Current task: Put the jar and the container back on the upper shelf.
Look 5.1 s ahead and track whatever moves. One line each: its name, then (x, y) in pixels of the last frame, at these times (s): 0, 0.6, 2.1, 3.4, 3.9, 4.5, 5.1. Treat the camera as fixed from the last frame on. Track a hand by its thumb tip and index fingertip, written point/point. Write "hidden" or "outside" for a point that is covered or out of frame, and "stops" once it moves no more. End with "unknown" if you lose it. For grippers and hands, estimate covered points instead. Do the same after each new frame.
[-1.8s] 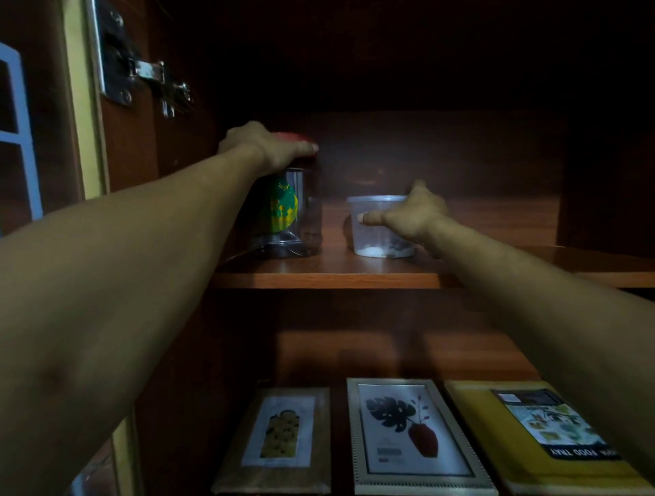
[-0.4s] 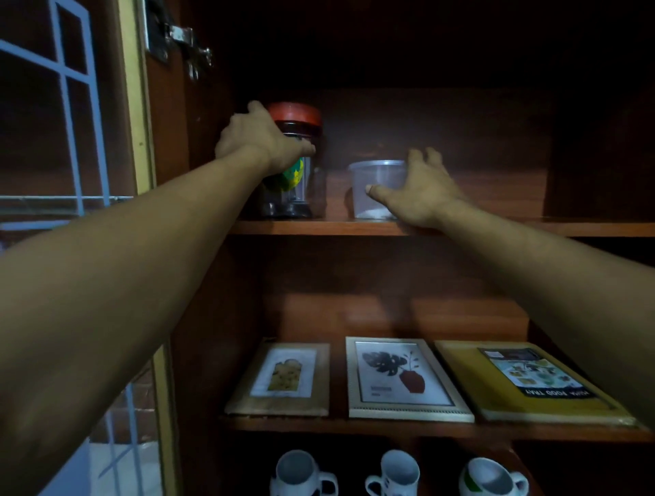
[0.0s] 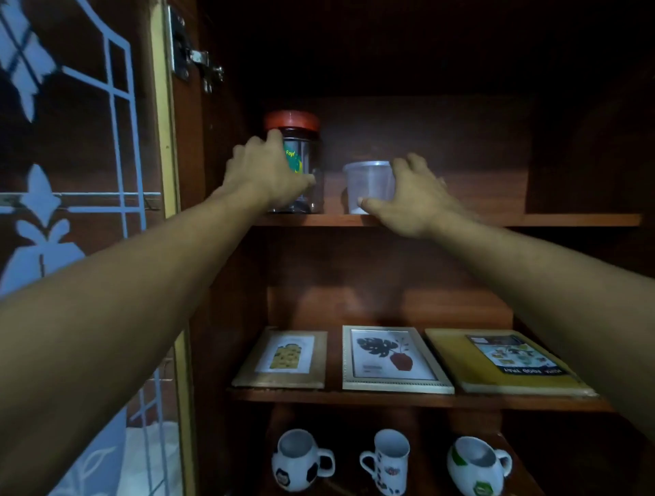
left hand: (315, 176)/(277, 141) (337, 276)/(319, 209) outside unknown
right hand: (358, 199)/(390, 167) (355, 287)/(384, 220) outside unknown

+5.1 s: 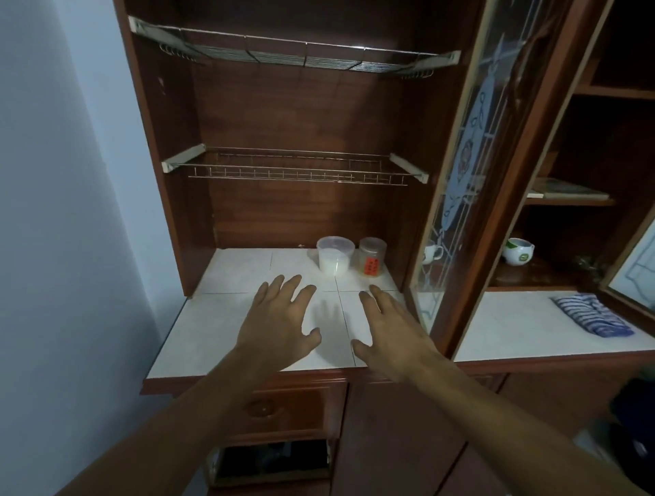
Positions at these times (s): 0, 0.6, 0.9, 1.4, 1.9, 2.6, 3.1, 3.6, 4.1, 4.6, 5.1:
plastic tub of white powder: (335, 255) (335, 255) (335, 255) (335, 255) (335, 255) (337, 251) (338, 251) (338, 251) (335, 248) (331, 238) (324, 235)
left hand: (321, 336)/(309, 295) (320, 288)/(316, 255) (316, 272)/(315, 243) (333, 258)/(333, 238) (338, 255)/(338, 238) (344, 260)/(335, 239) (346, 259)/(332, 237) (345, 260)/(332, 238) (343, 256)/(331, 235) (339, 244)/(328, 220) (331, 239)/(321, 217)
right hand: (350, 338)/(360, 286) (339, 297)/(351, 261) (330, 282)/(346, 250) (343, 261)/(357, 232) (353, 252)/(368, 230) (355, 256)/(377, 239) (357, 253)/(378, 242) (355, 255)/(377, 238) (357, 254)/(380, 239) (356, 244)/(380, 233) (352, 240)/(378, 223)

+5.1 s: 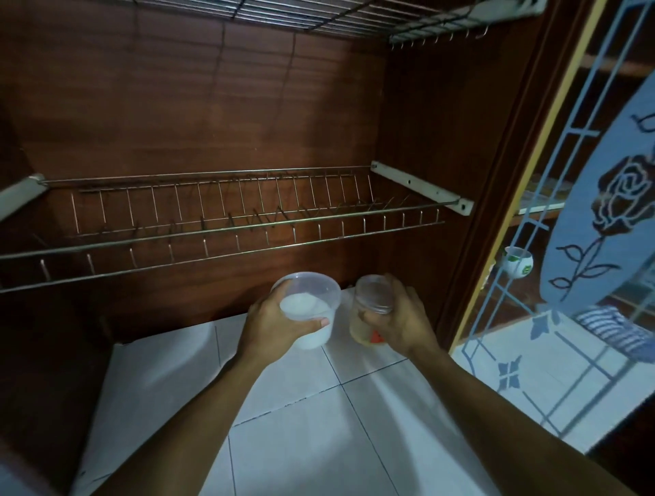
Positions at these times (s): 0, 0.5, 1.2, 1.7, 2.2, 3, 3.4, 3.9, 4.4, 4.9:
plastic tub of white powder: (307, 309) (306, 331) (280, 407) (299, 487) outside hidden hidden hidden hidden outside
small clear jar with orange label: (372, 310) (381, 326) (395, 378) (452, 441) outside hidden hidden outside outside outside
left hand: (326, 321)/(296, 278) (330, 344)/(288, 294) (317, 428)/(252, 345) outside/(262, 405) outside unknown
right hand: (357, 312)/(384, 274) (366, 328)/(391, 285) (374, 380)/(406, 311) (431, 451)/(451, 341) outside/(535, 415) unknown

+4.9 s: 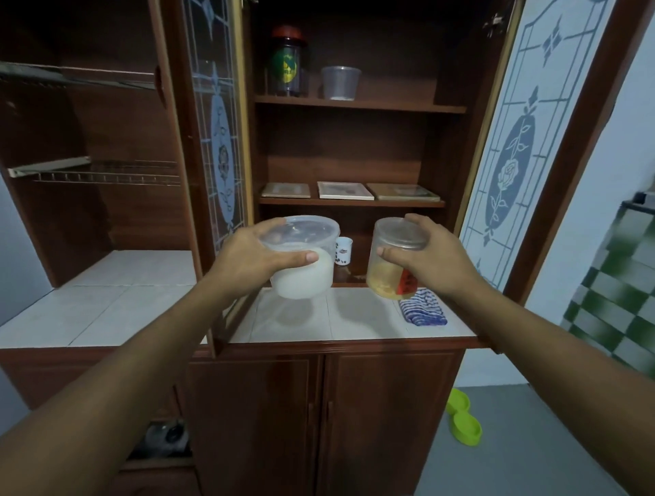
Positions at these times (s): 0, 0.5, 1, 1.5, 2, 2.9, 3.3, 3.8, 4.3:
plastic tub of white powder: (302, 257) (349, 223) (370, 185) (376, 163) (377, 127) (398, 59) (402, 68) (396, 80) (393, 86)
small clear jar with orange label: (396, 258) (428, 225) (439, 189) (437, 168) (430, 133) (441, 69) (440, 73) (434, 84) (428, 87)
left hand: (315, 254)/(298, 222) (365, 217)/(348, 192) (390, 175)/(365, 160) (392, 153)/(368, 139) (392, 114)/(373, 106) (420, 46)/(393, 50) (419, 57)/(398, 62) (417, 68)/(394, 73) (411, 73)/(389, 79)
right hand: (377, 245)/(407, 210) (415, 209)/(435, 185) (425, 176)/(446, 157) (424, 154)/(443, 139) (422, 118)/(438, 108) (427, 52)/(443, 56) (426, 61)/(442, 64) (419, 73)/(436, 75) (413, 77)/(432, 78)

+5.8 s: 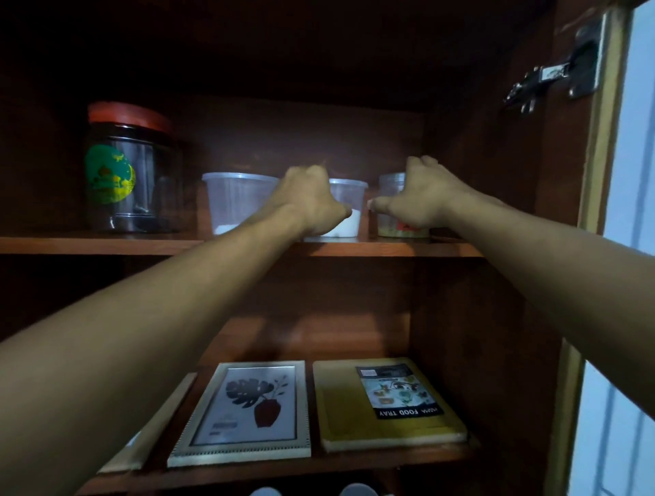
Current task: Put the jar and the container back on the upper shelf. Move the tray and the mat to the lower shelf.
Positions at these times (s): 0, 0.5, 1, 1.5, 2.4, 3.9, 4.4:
white picture frame with plant print: (251, 407) (251, 407) (251, 407) (251, 407) (251, 407) (247, 426) (240, 431)
wooden food tray with label: (384, 400) (384, 400) (384, 400) (384, 400) (384, 400) (373, 413) (374, 418)
left hand: (347, 205)/(325, 181) (339, 249)/(317, 200) (292, 323)/(282, 242) (262, 423)/(256, 341) outside/(276, 441) (203, 428)/(188, 432) (201, 448)/(170, 434)
right hand: (370, 200)/(408, 164) (352, 250)/(392, 193) (323, 314)/(362, 235) (290, 439)/(319, 331) outside/(355, 424) (415, 428)/(433, 425) (413, 437)/(440, 432)

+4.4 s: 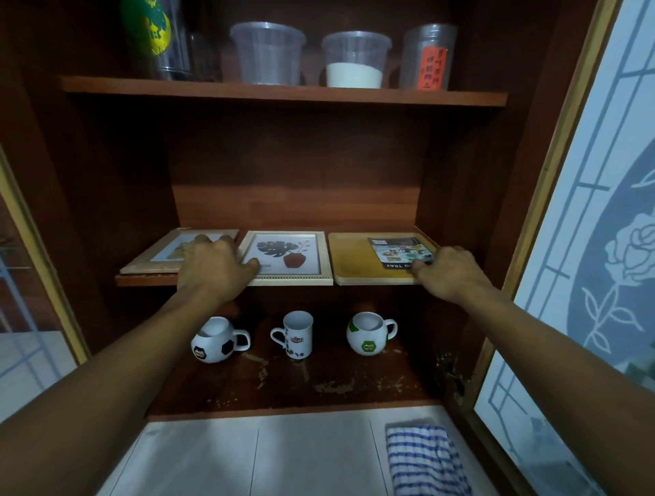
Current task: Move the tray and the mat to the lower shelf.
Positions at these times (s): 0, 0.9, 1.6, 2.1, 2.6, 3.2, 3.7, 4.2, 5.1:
white picture frame with plant print: (283, 256) (281, 256) (279, 257) (273, 241) (243, 249) (197, 326) (119, 431) outside hidden
wooden food tray with label: (384, 256) (385, 256) (386, 255) (393, 247) (391, 254) (410, 311) (415, 386) outside hidden
left hand: (257, 259)/(232, 253) (256, 257)/(247, 257) (250, 259)/(255, 255) (230, 243)/(241, 242) (196, 251)/(210, 248) (136, 323)/(156, 308) (51, 413)/(83, 381) outside unknown
right hand: (414, 258)/(435, 261) (425, 255)/(425, 257) (439, 255)/(427, 254) (455, 248)/(441, 246) (460, 257)/(444, 257) (506, 327)/(478, 321) (543, 409)/(499, 394) outside unknown

